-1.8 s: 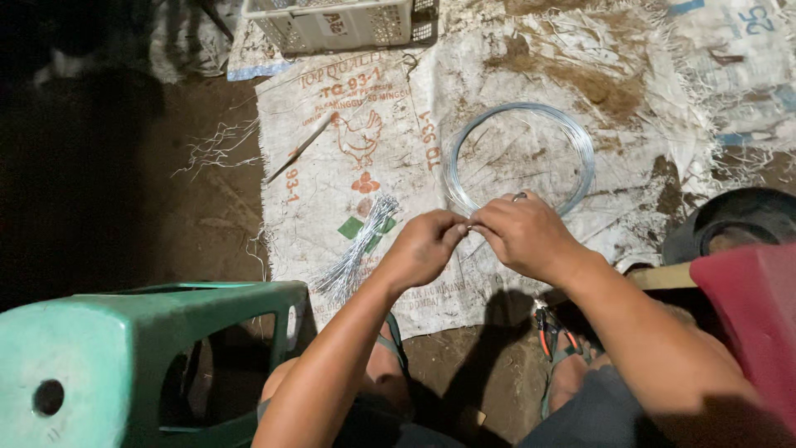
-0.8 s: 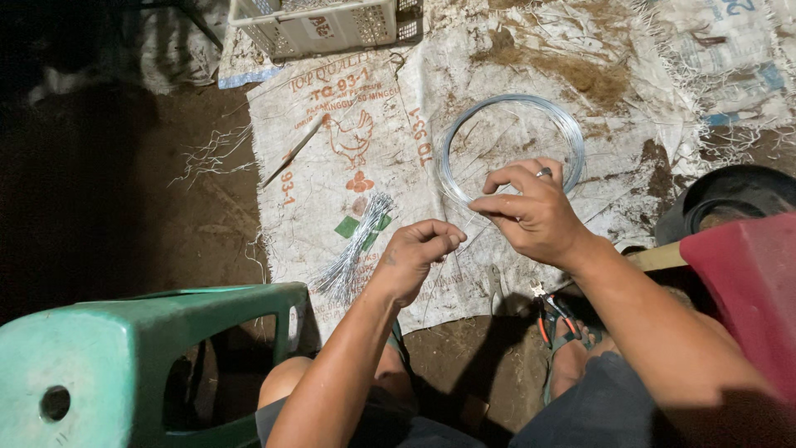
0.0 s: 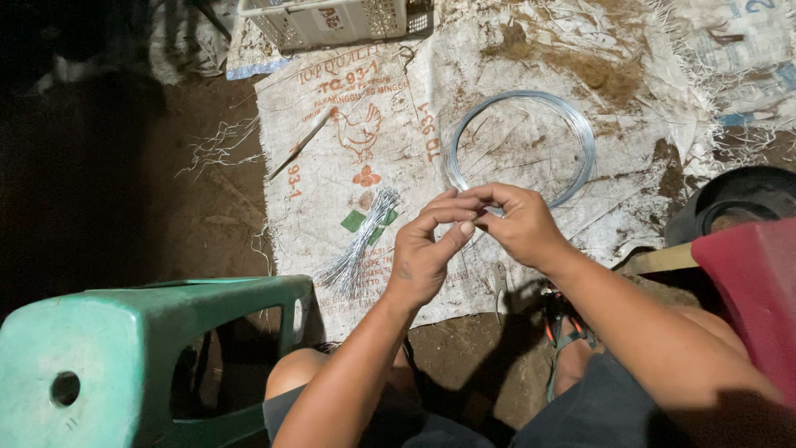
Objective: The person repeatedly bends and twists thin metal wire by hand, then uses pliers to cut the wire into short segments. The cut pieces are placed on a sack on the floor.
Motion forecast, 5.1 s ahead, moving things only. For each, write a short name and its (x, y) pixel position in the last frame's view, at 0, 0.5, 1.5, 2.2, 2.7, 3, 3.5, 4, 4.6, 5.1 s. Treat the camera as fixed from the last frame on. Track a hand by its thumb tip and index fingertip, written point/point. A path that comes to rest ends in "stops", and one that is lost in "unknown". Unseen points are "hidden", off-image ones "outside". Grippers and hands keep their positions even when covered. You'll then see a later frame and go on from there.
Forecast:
thin metal wire strand: (476, 221) (450, 215) (433, 229) (430, 241) (409, 201) (365, 228) (400, 214) (462, 251) (464, 280) (460, 237)
left hand: (472, 227)/(475, 221) (441, 206)/(443, 197) (415, 205)/(417, 196) (419, 208)/(423, 199) (307, 183)/(300, 179) (228, 173)/(223, 169) (331, 187)/(328, 179) (443, 205)/(446, 181) (446, 221)/(452, 202) (449, 227)/(452, 221)
right hand: (475, 216)/(465, 202) (454, 229)/(447, 223) (460, 246)/(445, 234) (448, 260)/(437, 251) (499, 205)/(491, 187) (444, 259)/(435, 247) (510, 210)/(495, 194) (461, 232)/(452, 231) (459, 241)/(452, 232) (465, 240)/(461, 239)

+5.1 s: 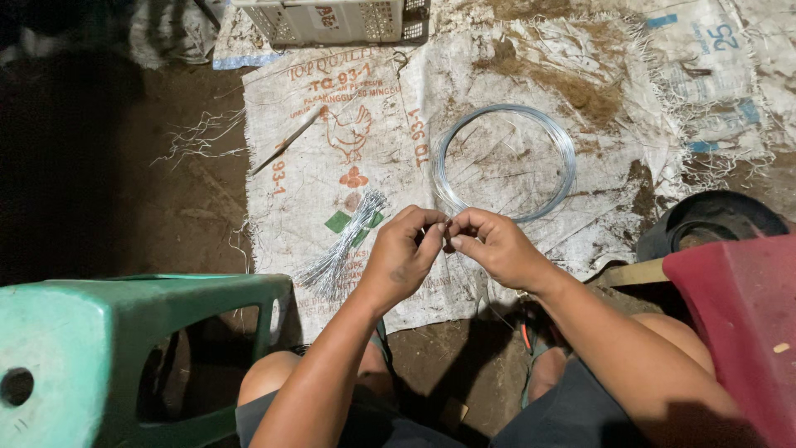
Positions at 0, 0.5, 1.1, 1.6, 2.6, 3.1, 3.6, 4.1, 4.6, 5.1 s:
thin metal wire strand: (449, 239) (456, 228) (461, 237) (464, 247) (461, 246) (471, 237) (465, 240) (477, 309) (490, 300) (452, 228)
left hand: (440, 228)/(443, 223) (454, 234)/(452, 232) (461, 243)/(458, 243) (462, 250)/(458, 260) (455, 254)/(452, 259) (463, 242)/(459, 251) (468, 244)/(458, 252) (468, 241)/(468, 251) (450, 219)/(452, 215) (444, 220)/(447, 224)
right hand: (453, 243)/(449, 241) (466, 230)/(460, 219) (464, 237)/(464, 230) (466, 243)/(464, 239) (466, 242)/(467, 242) (479, 222)/(472, 218) (471, 231)/(476, 231) (473, 234)/(473, 233) (456, 232)/(450, 221) (453, 232)/(443, 230)

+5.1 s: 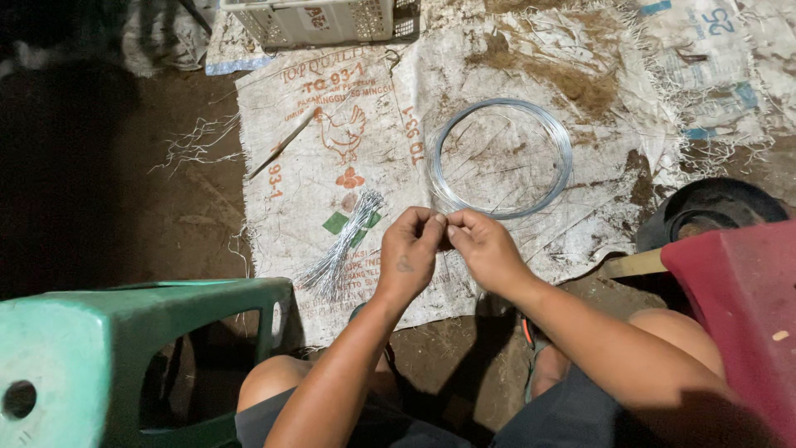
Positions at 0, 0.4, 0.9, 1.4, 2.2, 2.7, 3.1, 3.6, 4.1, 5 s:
thin metal wire strand: (446, 227) (428, 229) (423, 225) (420, 229) (419, 229) (405, 236) (398, 241) (377, 244) (371, 239) (361, 244)
left hand: (438, 218)/(442, 222) (420, 216)/(423, 220) (413, 215)/(415, 222) (399, 199)/(402, 205) (392, 203)/(393, 210) (352, 181)/(355, 191) (328, 179)/(334, 188) (263, 177)/(273, 185) (247, 177)/(253, 181) (185, 192)/(208, 201)
right hand: (448, 230)/(438, 228) (431, 237)/(428, 226) (430, 236)/(423, 239) (427, 236)/(420, 241) (418, 237)/(411, 238) (416, 248)/(418, 259) (415, 257)/(412, 268) (420, 267)/(416, 276) (421, 262)/(415, 265) (433, 265)/(431, 264)

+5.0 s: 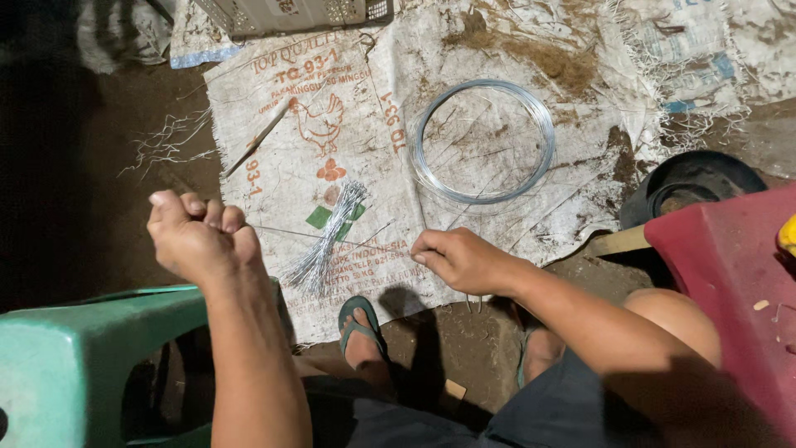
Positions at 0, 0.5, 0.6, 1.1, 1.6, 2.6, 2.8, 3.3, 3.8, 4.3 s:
thin metal wire strand: (342, 241) (351, 224) (356, 221) (358, 237) (365, 226) (438, 236) (453, 225) (444, 261) (429, 246) (454, 259)
left hand: (149, 198)/(176, 206) (165, 201)/(183, 208) (174, 201)/(190, 206) (177, 198)/(189, 204) (207, 202)/(224, 200) (396, 257)/(400, 239) (394, 274)/(415, 257) (424, 267)/(425, 261) (427, 237)/(432, 238) (437, 187)/(447, 185)
right hand: (418, 259)/(415, 257) (436, 231)/(440, 233) (438, 225)/(442, 226) (438, 248)/(444, 247) (450, 230)/(453, 228) (494, 231)/(504, 228) (501, 224)/(510, 224) (465, 256)/(479, 251) (462, 217)/(464, 202) (472, 311)/(459, 316)

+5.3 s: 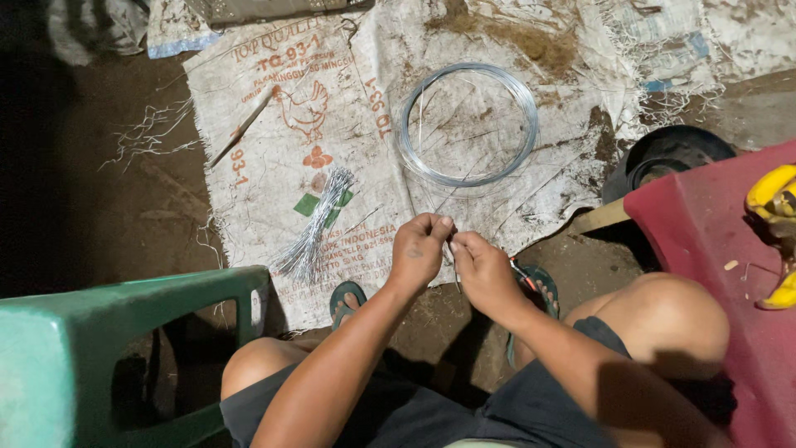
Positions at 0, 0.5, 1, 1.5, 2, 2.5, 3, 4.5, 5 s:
thin metal wire strand: (446, 244) (435, 253) (422, 268) (410, 267) (400, 258) (406, 207) (451, 201) (413, 199) (425, 198)
left hand: (447, 222)/(447, 237) (422, 208)/(428, 218) (405, 187)/(414, 194) (380, 167)/(392, 169) (376, 161)/(388, 157) (392, 165)/(405, 163) (443, 217)/(454, 213) (401, 182)/(407, 172) (416, 182)/(413, 171)
right hand: (455, 250)/(451, 247) (440, 273)/(434, 277) (428, 307)/(419, 312) (423, 332)/(414, 337) (422, 335)/(413, 340) (429, 300)/(447, 259) (466, 200)/(448, 188) (423, 208)/(419, 196) (430, 211)/(423, 203)

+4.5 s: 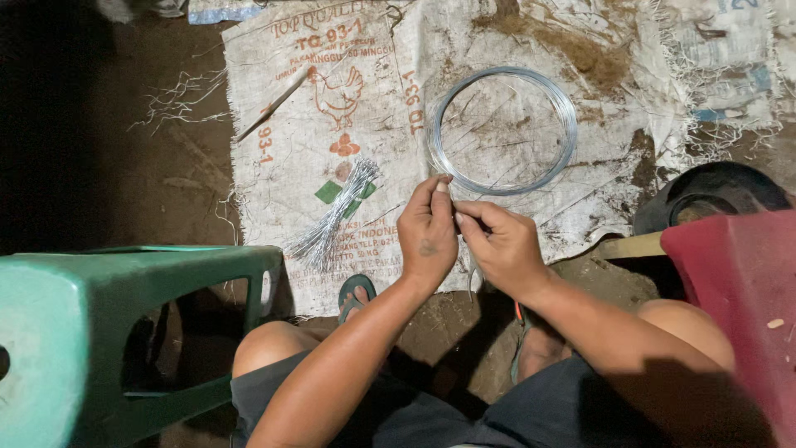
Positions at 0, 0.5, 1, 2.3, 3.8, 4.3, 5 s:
thin metal wire strand: (451, 207) (465, 208) (480, 204) (453, 223) (420, 209) (465, 234) (464, 221)
left hand: (442, 187)/(448, 178) (459, 191)/(457, 178) (474, 207)/(491, 212) (431, 177)/(448, 178) (254, 165)/(273, 163) (454, 241)/(459, 235) (454, 240)/(458, 232)
right hand: (462, 219)/(459, 206) (469, 222)/(463, 213) (493, 205)/(481, 196) (466, 228)/(453, 210) (478, 214)/(478, 214) (469, 237)/(469, 231) (476, 227)/(480, 226)

